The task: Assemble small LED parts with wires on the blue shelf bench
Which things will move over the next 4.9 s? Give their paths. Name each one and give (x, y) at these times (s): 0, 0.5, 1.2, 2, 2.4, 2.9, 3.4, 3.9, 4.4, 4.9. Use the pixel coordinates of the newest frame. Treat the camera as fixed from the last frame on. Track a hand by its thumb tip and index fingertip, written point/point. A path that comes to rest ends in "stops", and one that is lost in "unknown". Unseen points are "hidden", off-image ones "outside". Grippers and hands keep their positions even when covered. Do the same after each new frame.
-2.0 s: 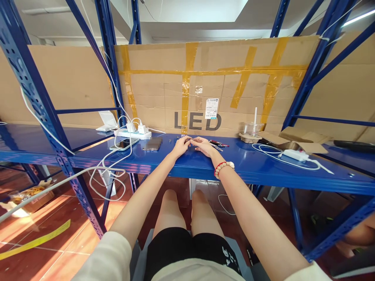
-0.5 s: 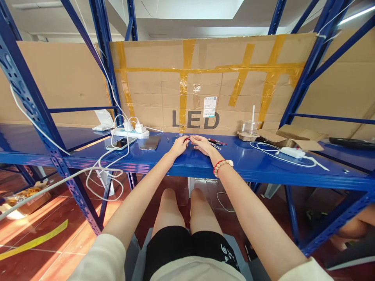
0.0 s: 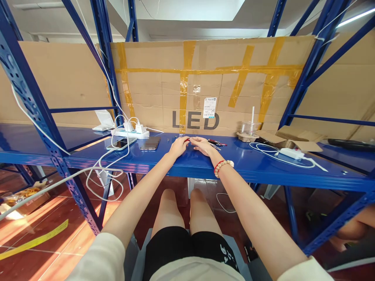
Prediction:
right hand: (189, 140)/(189, 140) (188, 137)/(189, 140) (189, 138)/(188, 137) (188, 137)/(188, 139) (189, 138)/(188, 138) (189, 138)/(189, 137) (187, 140)/(187, 138) (195, 130)/(187, 136) (195, 130)/(187, 136) (187, 139)/(186, 137)

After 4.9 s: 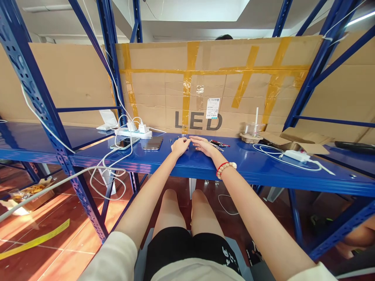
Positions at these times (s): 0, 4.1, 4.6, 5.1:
right hand: (190, 140)/(189, 137) (204, 117)/(194, 126) (191, 139)/(191, 139) (191, 141)/(191, 140)

